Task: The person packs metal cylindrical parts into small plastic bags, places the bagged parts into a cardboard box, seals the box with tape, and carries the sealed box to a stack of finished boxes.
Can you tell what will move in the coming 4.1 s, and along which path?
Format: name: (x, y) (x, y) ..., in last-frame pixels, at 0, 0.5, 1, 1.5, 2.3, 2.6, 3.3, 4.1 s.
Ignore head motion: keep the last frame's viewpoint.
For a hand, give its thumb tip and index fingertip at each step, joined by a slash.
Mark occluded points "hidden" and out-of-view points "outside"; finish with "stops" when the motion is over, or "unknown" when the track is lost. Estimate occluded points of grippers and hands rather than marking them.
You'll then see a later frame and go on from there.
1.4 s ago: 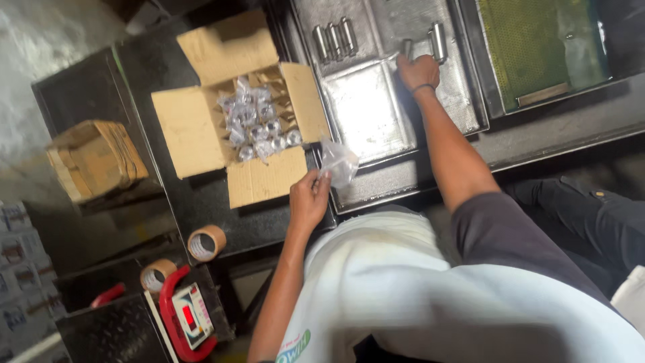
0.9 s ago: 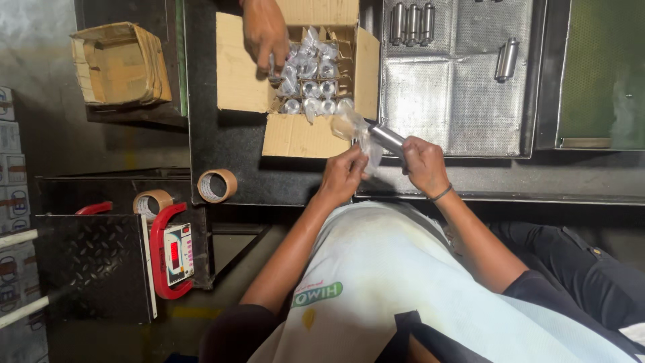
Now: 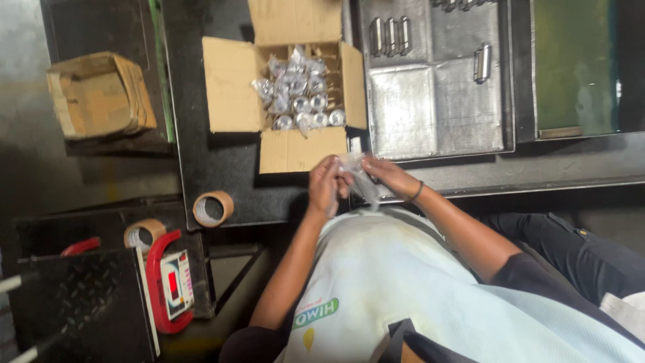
open cardboard box with dividers: (297, 89) (297, 89) (299, 84) (300, 89) (301, 148) stops
metal cylindrical part: (363, 183) (332, 103) (340, 163) stops
small clear plastic bag: (360, 178) (332, 103) (341, 163) stops
left hand: (341, 163)/(350, 171) (309, 174)/(314, 181) (292, 127)/(273, 119) (296, 141)/(284, 121) (296, 196)/(276, 179) (296, 194)/(275, 168) (296, 193)/(270, 170) (257, 234)/(242, 231)
right hand: (367, 171)/(358, 159) (331, 109)/(321, 98) (335, 145)/(337, 105) (338, 158)/(344, 119) (347, 199)/(350, 178) (329, 168)/(336, 147) (333, 169)/(336, 148) (339, 170)/(344, 140)

